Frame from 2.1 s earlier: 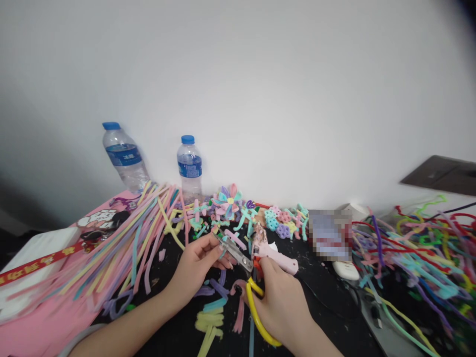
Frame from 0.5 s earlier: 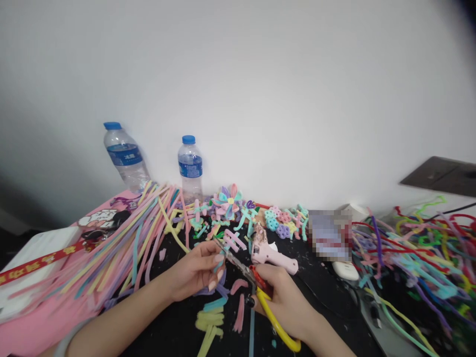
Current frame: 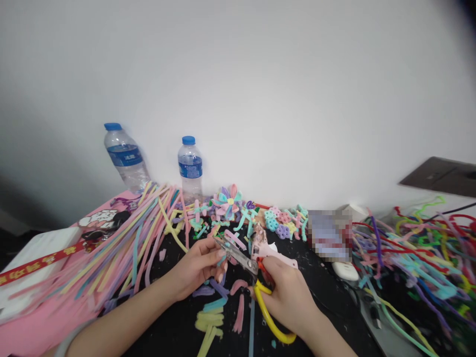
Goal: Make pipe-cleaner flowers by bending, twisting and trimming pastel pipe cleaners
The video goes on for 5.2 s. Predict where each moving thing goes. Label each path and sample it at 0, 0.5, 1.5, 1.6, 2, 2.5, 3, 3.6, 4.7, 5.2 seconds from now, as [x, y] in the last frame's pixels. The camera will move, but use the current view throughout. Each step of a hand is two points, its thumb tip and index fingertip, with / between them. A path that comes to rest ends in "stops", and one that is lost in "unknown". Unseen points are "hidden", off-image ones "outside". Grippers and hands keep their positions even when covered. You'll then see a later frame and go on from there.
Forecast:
scissors with yellow and red handles: [257, 275] [255, 274] [256, 288] [256, 274] [257, 271] [257, 271] [258, 272] [282, 242] [256, 266] [260, 264]
small light blue pipe-cleaner petal: [222, 258] [225, 255] [220, 277] [224, 260] [226, 259] [227, 258] [228, 257] [230, 247] [223, 245] [224, 242]
left hand: [226, 250]/[224, 252] [229, 250]/[227, 260] [222, 270]/[228, 269] [224, 256]/[225, 256] [229, 254]/[227, 259] [228, 253]/[229, 255] [230, 253]/[230, 258] [232, 251]/[234, 259] [226, 246]/[223, 257] [227, 247]/[228, 253]
right hand: [257, 284]/[268, 284] [251, 283]/[261, 279] [255, 299]/[263, 293] [258, 289]/[263, 278] [256, 285]/[264, 276] [253, 284]/[263, 276] [250, 283]/[268, 281] [279, 247]/[289, 253] [258, 276]/[266, 271] [268, 267]/[271, 273]

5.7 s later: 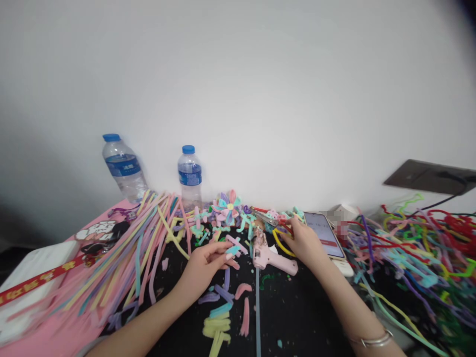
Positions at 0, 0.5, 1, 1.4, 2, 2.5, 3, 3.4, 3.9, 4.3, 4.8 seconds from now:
small light blue pipe-cleaner petal: [233, 251] [243, 269] [242, 271] [242, 271] [241, 270] [245, 270] [245, 276] [245, 276] hidden hidden hidden
bunch of short yellow pipe cleaners: [216, 326] [216, 326] [216, 326] [216, 326] [216, 326] [216, 326] [216, 326] [215, 327] [230, 291] [240, 272] [240, 269]
single short yellow pipe cleaner: [216, 345] [216, 345] [216, 345] [216, 345] [216, 345] [216, 345] [216, 345] [213, 344] [225, 314] [226, 318] [226, 318]
left hand: [233, 254]/[235, 246] [244, 270]/[242, 269] [242, 271]/[231, 292] [239, 267]/[229, 288] [237, 267]/[225, 282] [211, 236]/[207, 250] [218, 243]/[212, 259] [220, 245]/[214, 261] [220, 244]/[217, 260] [239, 273]/[242, 273] [234, 260]/[234, 259]
right hand: [285, 231]/[285, 226] [251, 266]/[254, 281] [250, 271]/[254, 286] [248, 271]/[247, 284] [249, 271]/[250, 285] [256, 268]/[255, 276] [236, 311]/[231, 307] [222, 337]/[223, 333] [244, 292]/[238, 297] [249, 276]/[243, 277] [252, 272]/[245, 268]

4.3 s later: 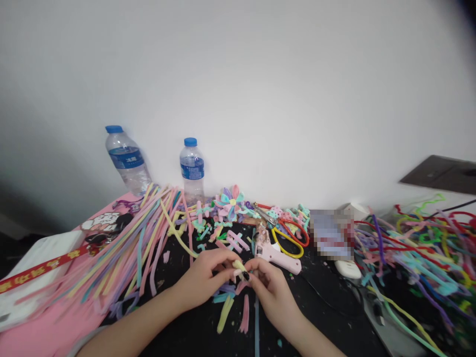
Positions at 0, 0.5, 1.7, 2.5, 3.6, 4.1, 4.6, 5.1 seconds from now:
bunch of short yellow pipe cleaners: [240, 269] [241, 265] [247, 276] [246, 275] [240, 276] [238, 273] [236, 281] [239, 273]
left hand: [239, 270]/[242, 270] [234, 256]/[235, 255] [244, 276]/[245, 271] [245, 285]/[247, 280] [242, 275]/[237, 268] [239, 271]/[240, 257] [237, 261]/[235, 267] [233, 252]/[231, 258]
right hand: [250, 273]/[243, 274] [254, 269]/[246, 265] [255, 267]/[257, 271] [252, 264]/[252, 270] [246, 278]/[237, 283] [246, 280]/[236, 284] [245, 283]/[236, 289] [252, 274]/[240, 270]

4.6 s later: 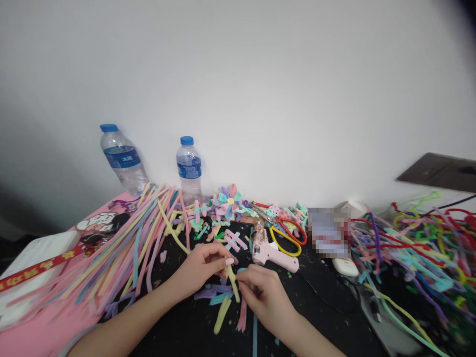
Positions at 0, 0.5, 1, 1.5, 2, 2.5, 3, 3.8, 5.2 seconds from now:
bunch of short yellow pipe cleaners: [233, 280] [236, 272] [240, 268] [237, 273] [235, 272] [237, 267] [227, 276] [237, 273] [235, 266]
left hand: [234, 259]/[232, 266] [229, 251]/[227, 257] [233, 258]/[232, 258] [232, 274]/[228, 280] [228, 272]/[221, 277] [232, 266]/[226, 271] [232, 261]/[227, 263] [232, 277]/[233, 273] [231, 266]/[236, 269]
right hand: [242, 282]/[233, 288] [249, 272]/[237, 269] [249, 273]/[246, 275] [247, 273]/[248, 283] [254, 265]/[254, 275] [255, 276]/[254, 285] [245, 300]/[236, 308] [249, 282]/[246, 292] [249, 283]/[242, 288]

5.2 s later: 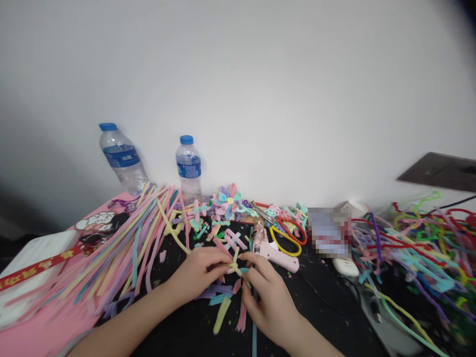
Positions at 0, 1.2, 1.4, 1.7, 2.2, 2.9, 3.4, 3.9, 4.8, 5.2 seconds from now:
bunch of short yellow pipe cleaners: [235, 266] [236, 274] [236, 274] [234, 279] [237, 276] [242, 273] [252, 260] [244, 257] [245, 272] [244, 276]
left hand: [231, 266]/[236, 269] [231, 271]/[234, 278] [231, 271]/[233, 277] [234, 280]/[233, 285] [233, 275]/[231, 289] [238, 274]/[233, 288] [244, 257]/[242, 272] [236, 255]/[233, 271] [241, 266]/[239, 277] [241, 270]/[237, 283]
right hand: [249, 284]/[242, 288] [248, 281]/[242, 291] [247, 280]/[240, 291] [243, 284]/[237, 297] [246, 281]/[237, 288] [250, 276]/[246, 282] [254, 264]/[252, 258] [252, 266]/[250, 275] [252, 269]/[244, 271] [248, 276]/[238, 270]

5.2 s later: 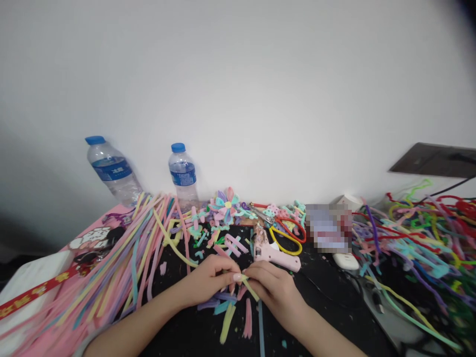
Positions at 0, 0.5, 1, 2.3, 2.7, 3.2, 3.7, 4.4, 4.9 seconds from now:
bunch of short yellow pipe cleaners: [246, 283] [248, 284] [247, 282] [250, 275] [248, 274] [249, 288] [252, 270] [238, 261] [235, 269]
left hand: [243, 276]/[240, 290] [244, 279]/[239, 296] [243, 275]/[239, 288] [244, 283]/[241, 298] [244, 274]/[237, 289] [245, 284]/[238, 295] [243, 277]/[247, 290] [241, 263]/[239, 260] [243, 267]/[235, 277]
right hand: [250, 282]/[240, 277] [251, 281]/[246, 286] [252, 282]/[243, 282] [250, 277]/[261, 296] [263, 265]/[256, 262] [253, 285]/[244, 289] [252, 272]/[259, 287] [249, 274]/[245, 272] [252, 276]/[253, 287]

